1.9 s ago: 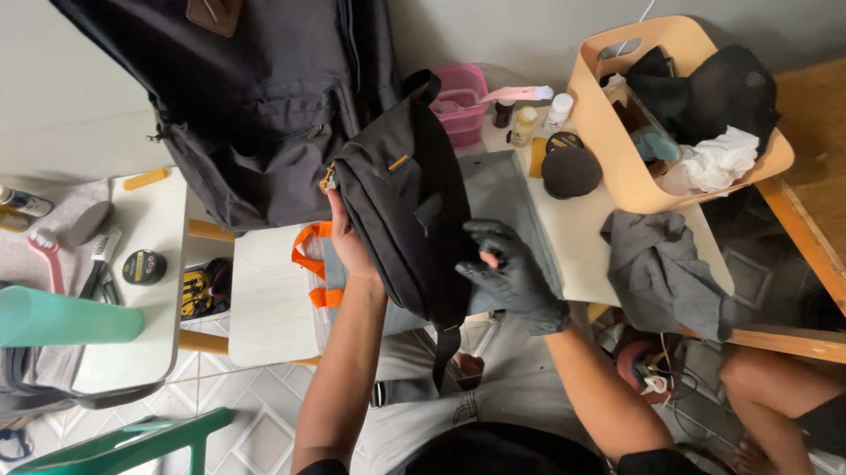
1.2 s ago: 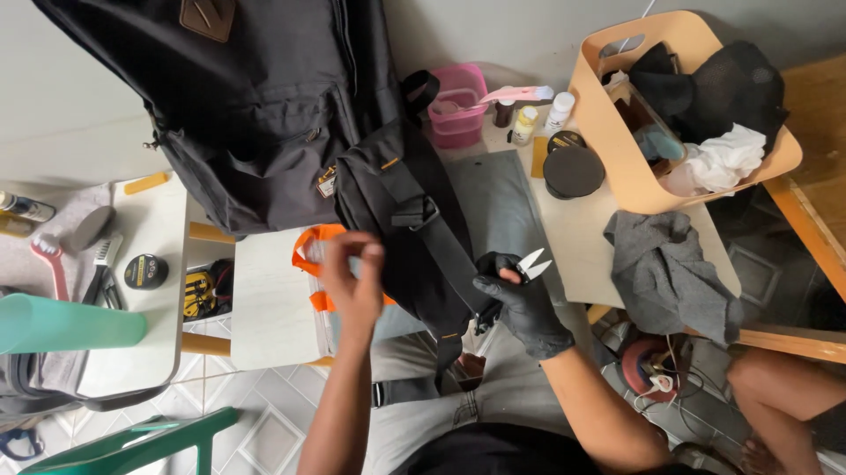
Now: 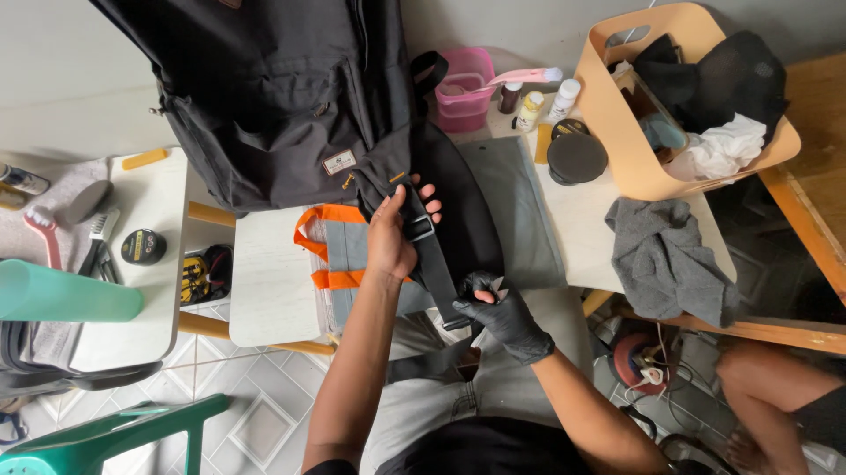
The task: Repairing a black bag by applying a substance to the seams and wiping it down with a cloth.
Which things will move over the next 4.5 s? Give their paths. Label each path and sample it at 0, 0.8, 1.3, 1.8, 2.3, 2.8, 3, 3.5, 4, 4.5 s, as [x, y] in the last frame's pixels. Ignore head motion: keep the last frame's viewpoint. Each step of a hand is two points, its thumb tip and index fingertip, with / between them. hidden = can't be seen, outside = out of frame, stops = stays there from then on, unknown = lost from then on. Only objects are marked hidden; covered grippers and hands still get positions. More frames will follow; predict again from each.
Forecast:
black waist bag: [434, 218] [430, 213] [428, 217] [422, 216] [420, 208] [421, 203] [424, 203] [421, 204] [422, 204] [424, 211]
small thread snips: [494, 288] [520, 301] [551, 302] [549, 284] [538, 284] [524, 283] [498, 277] [492, 280] [492, 279] [714, 131]
left hand: [404, 188]/[419, 179] [396, 169]/[417, 161] [392, 167]/[412, 160] [442, 269]/[472, 253] [464, 259]/[455, 228] [455, 261]/[449, 235] [461, 267]/[458, 240] [463, 277]/[462, 250] [472, 279]/[471, 252] [472, 303]/[468, 275]
right hand: [455, 300]/[483, 307] [476, 315]/[510, 317] [508, 301]/[533, 316] [497, 281]/[512, 296] [479, 291]/[524, 298] [512, 290]/[498, 280] [488, 291]/[484, 285] [477, 287]/[476, 269] [474, 287]/[471, 274] [694, 142]/[716, 120]

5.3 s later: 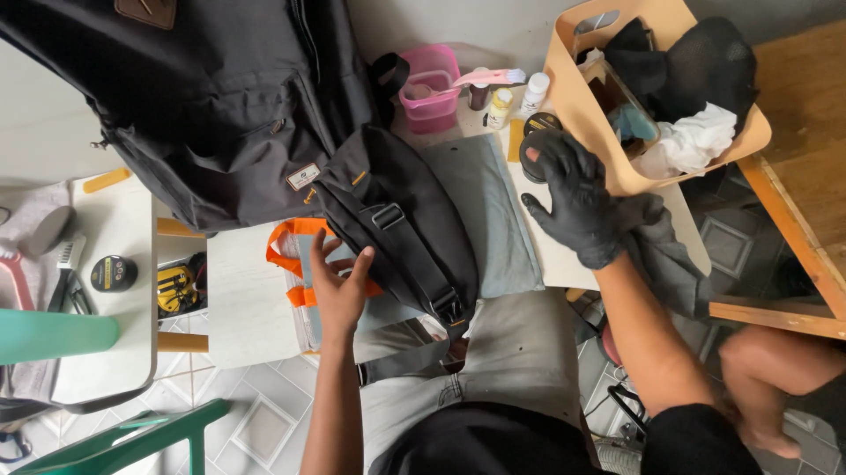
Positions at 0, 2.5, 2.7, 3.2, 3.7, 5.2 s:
black waist bag: [397, 224] [447, 388] [449, 373] [494, 300] [562, 294] [430, 237]
left hand: [370, 251]/[320, 234] [397, 404]/[400, 392] [402, 391]/[422, 362] [264, 340]/[266, 289] [363, 366]/[369, 321] [295, 248]/[309, 206]
right hand: [525, 197]/[530, 151] [550, 304]/[507, 278] [532, 350]/[522, 287] [612, 280]/[621, 246] [690, 236]/[702, 219] [515, 219]/[514, 199]

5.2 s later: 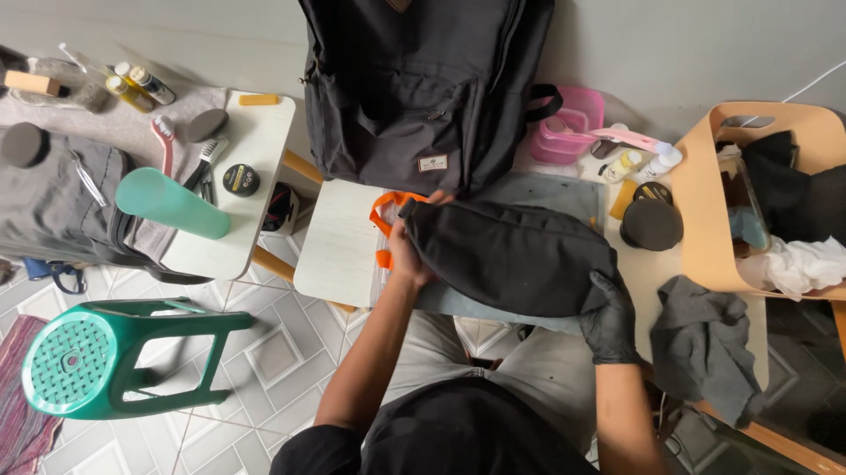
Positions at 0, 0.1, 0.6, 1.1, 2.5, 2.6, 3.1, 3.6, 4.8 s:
clear toothbrush: hidden hidden hidden hidden [579, 139] [580, 142] [578, 156] [593, 153] [538, 312]
left hand: [397, 222]/[419, 190] [390, 221]/[409, 189] [517, 271]/[504, 212] [491, 265]/[465, 209] [534, 308]/[524, 247] [548, 315]/[540, 253] [552, 316]/[545, 254] [542, 309]/[538, 265] [499, 317]/[484, 236]
right hand: [597, 272]/[601, 254] [597, 273]/[606, 257] [523, 262]/[551, 219] [525, 265]/[555, 219] [588, 158]/[599, 135] [592, 155]/[597, 143] [588, 179]/[597, 173] [594, 191]/[591, 188] [555, 340]/[557, 335]

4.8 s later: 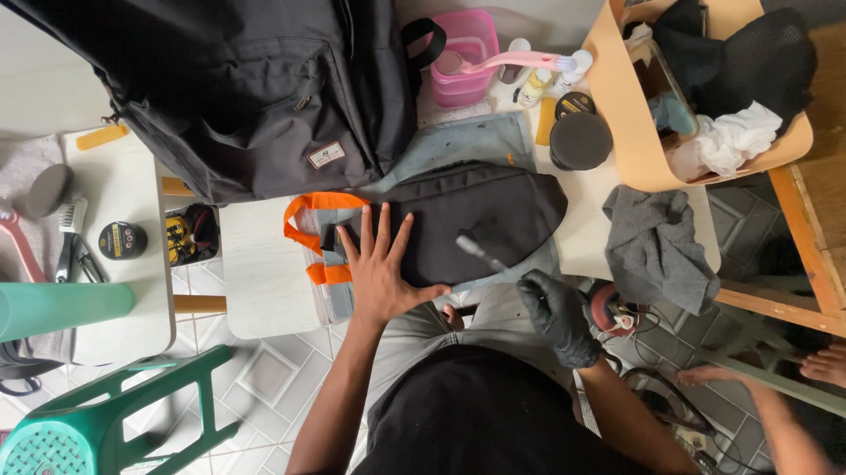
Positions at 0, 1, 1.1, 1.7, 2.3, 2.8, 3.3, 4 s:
clear toothbrush: [494, 263] [488, 267] [497, 263] [487, 270] [498, 270] [485, 285] [494, 280] [486, 282]
right hand: [518, 287]/[519, 279] [511, 290]/[510, 289] [521, 288]/[520, 285] [510, 298]/[508, 305] [513, 299]/[509, 314] [509, 305]/[508, 324] stops

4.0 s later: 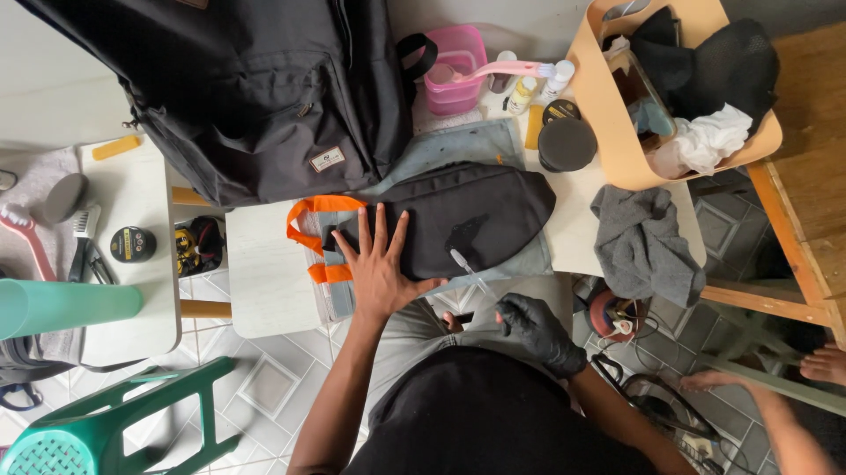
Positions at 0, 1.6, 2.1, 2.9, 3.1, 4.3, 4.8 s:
clear toothbrush: [478, 281] [491, 273] [502, 258] [515, 262] [521, 263] [533, 229] [477, 91]
right hand: [500, 302]/[499, 322] [516, 301]/[503, 298] [513, 267]/[517, 266] [529, 286]/[516, 302] [532, 284]/[522, 302] [546, 251]/[523, 267] [487, 96]/[499, 110]

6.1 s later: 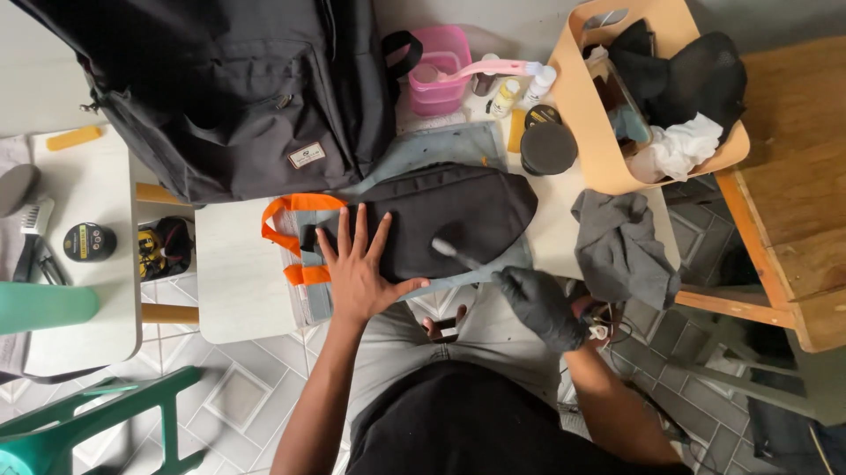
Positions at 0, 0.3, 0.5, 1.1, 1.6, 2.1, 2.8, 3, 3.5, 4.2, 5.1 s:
clear toothbrush: [473, 264] [475, 266] [459, 280] [494, 248] [480, 272] [482, 257] [479, 258] [481, 261] [488, 250] [495, 240] [471, 260]
right hand: [497, 267]/[505, 277] [491, 281]/[501, 294] [492, 290]/[501, 298] [516, 271]/[522, 280] [509, 277]/[510, 283] [505, 273]/[509, 283] [511, 268]/[516, 279] [514, 266]/[521, 278] [511, 271]/[517, 278] [509, 264]/[506, 255] [488, 279]/[488, 274]

